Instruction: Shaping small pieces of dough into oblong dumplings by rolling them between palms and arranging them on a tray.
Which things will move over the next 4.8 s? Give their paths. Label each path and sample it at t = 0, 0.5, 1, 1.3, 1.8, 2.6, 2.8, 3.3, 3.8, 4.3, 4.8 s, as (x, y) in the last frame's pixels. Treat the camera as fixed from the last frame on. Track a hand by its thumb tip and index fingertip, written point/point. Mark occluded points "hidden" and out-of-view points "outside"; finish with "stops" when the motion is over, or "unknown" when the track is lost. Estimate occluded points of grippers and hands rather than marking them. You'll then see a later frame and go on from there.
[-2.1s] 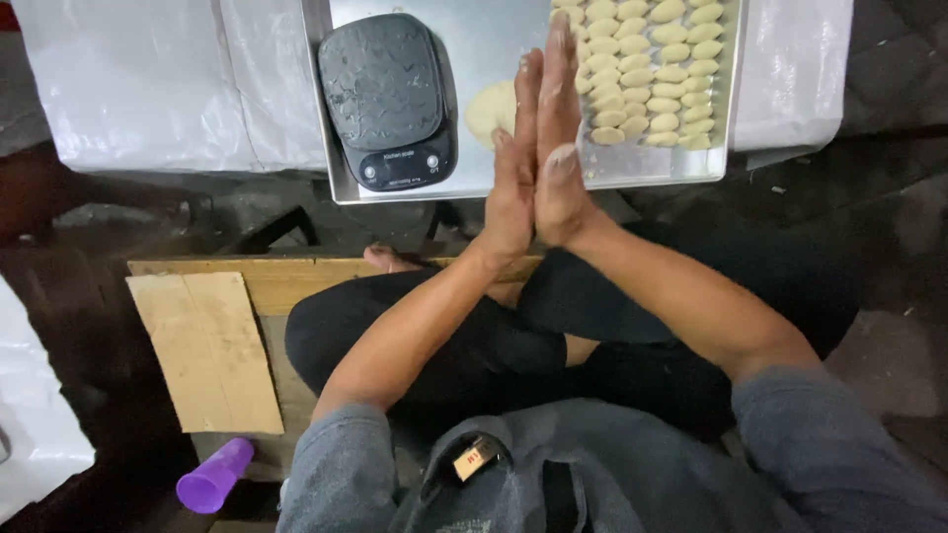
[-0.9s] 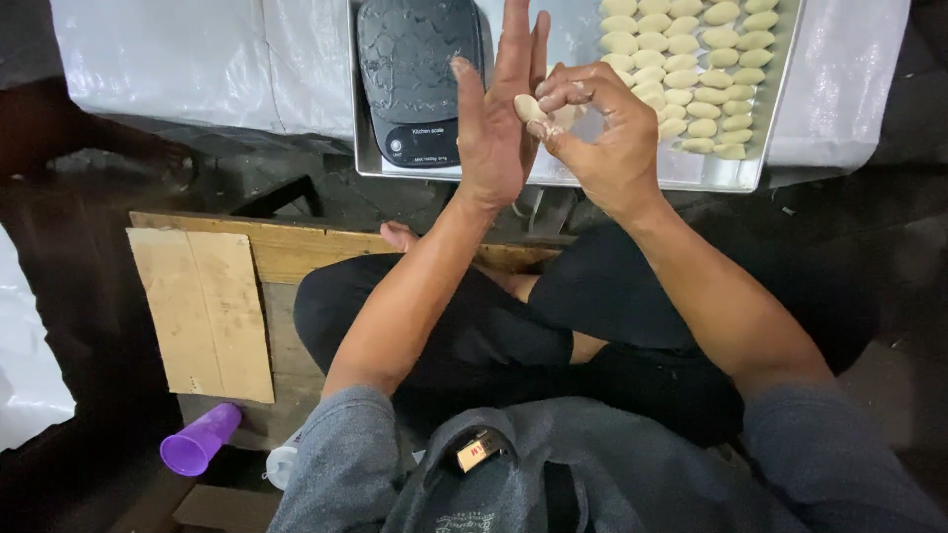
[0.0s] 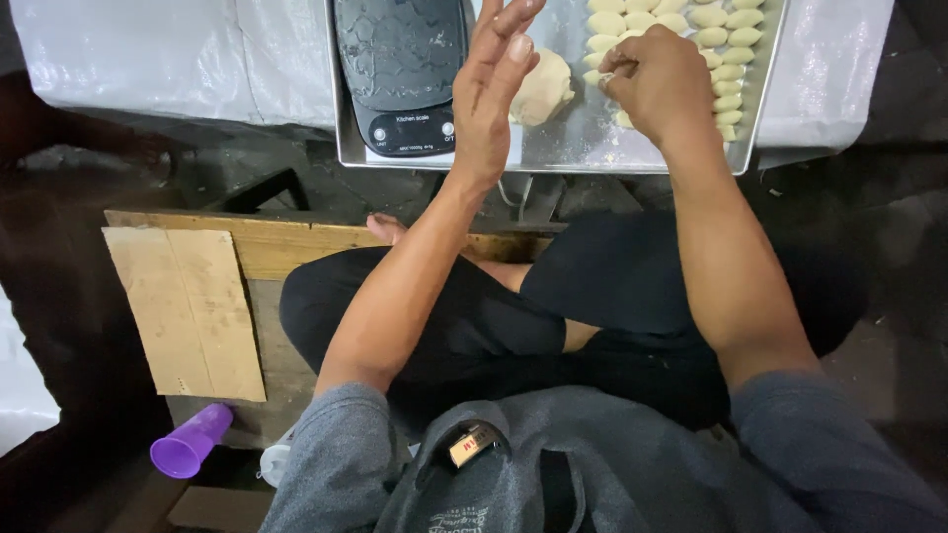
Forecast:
small piece of dough: hidden hidden hidden (565, 77) (567, 75) (549, 53) (538, 53) (433, 40) (547, 68) (564, 64) (564, 52)
left hand: (523, 59)/(537, 10) (539, 58)/(532, 11) (540, 107)/(554, 56) (531, 105)/(552, 55) (536, 106)/(549, 58) (555, 76)/(546, 37) (524, 54)/(518, 31) (419, 33)/(410, 29) (536, 76)/(541, 61) (549, 74)/(557, 47) (551, 68)/(556, 43)
right hand: (612, 88)/(611, 71) (603, 89)/(601, 59) (579, 98)/(576, 84) (578, 98)/(575, 79) (573, 88)/(573, 81) (597, 50)/(571, 37) (585, 50)/(569, 32) (592, 45)/(583, 36) (553, 82)/(550, 57) (579, 60)/(577, 54) (573, 67)/(576, 48)

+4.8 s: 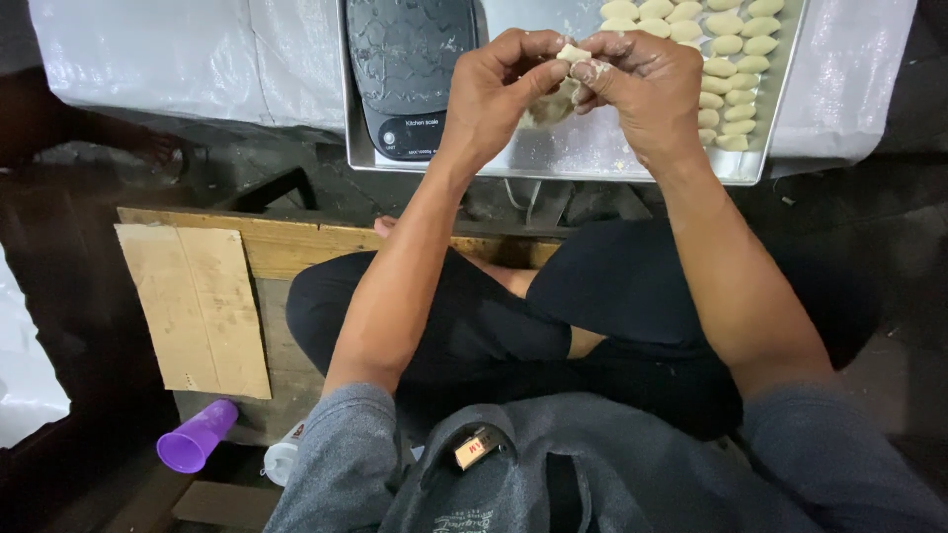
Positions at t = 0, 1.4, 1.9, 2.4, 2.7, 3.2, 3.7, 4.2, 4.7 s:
small piece of dough: (573, 56) hidden hidden hidden hidden hidden hidden hidden (623, 162)
left hand: (561, 72)/(566, 47) (563, 145)/(533, 59) (509, 117)/(552, 101) (536, 160)/(570, 116) (554, 151)/(558, 100) (551, 139)/(592, 121) (505, 137)/(587, 120) (508, 151)/(571, 74) (589, 142)/(607, 93)
right hand: (582, 71)/(586, 52) (509, 175)/(529, 48) (495, 172)/(493, 72) (557, 112)/(577, 9) (493, 167)/(513, 73) (551, 155)/(581, 54) (568, 135)/(590, 40) (583, 120)/(604, 24) (732, 72)/outside

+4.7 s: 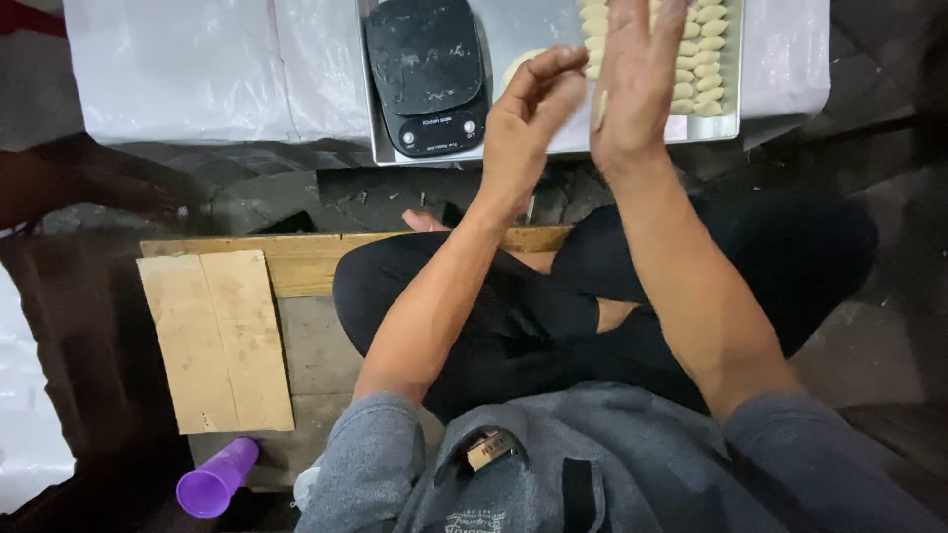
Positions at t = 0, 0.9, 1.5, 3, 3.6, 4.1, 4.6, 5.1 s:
small piece of dough: (600, 110) (585, 81) (618, 70) hidden hidden hidden hidden hidden
small piece of dough: hidden hidden hidden hidden (558, 133) (570, 96) (561, 104) (560, 97)
left hand: (570, 90)/(579, 54) (570, 88)/(578, 76) (527, 65)/(530, 40) (544, 111)/(535, 55) (532, 112)/(537, 63) (556, 102)/(560, 86) (542, 97)/(539, 74) (547, 92)/(545, 81)
right hand: (676, 15)/outside outside (626, 73)/(628, 60) (570, 97)/(567, 70) (566, 133)/(562, 122) (596, 106)/(591, 84) (568, 115)/(576, 99) (568, 108)/(563, 104)

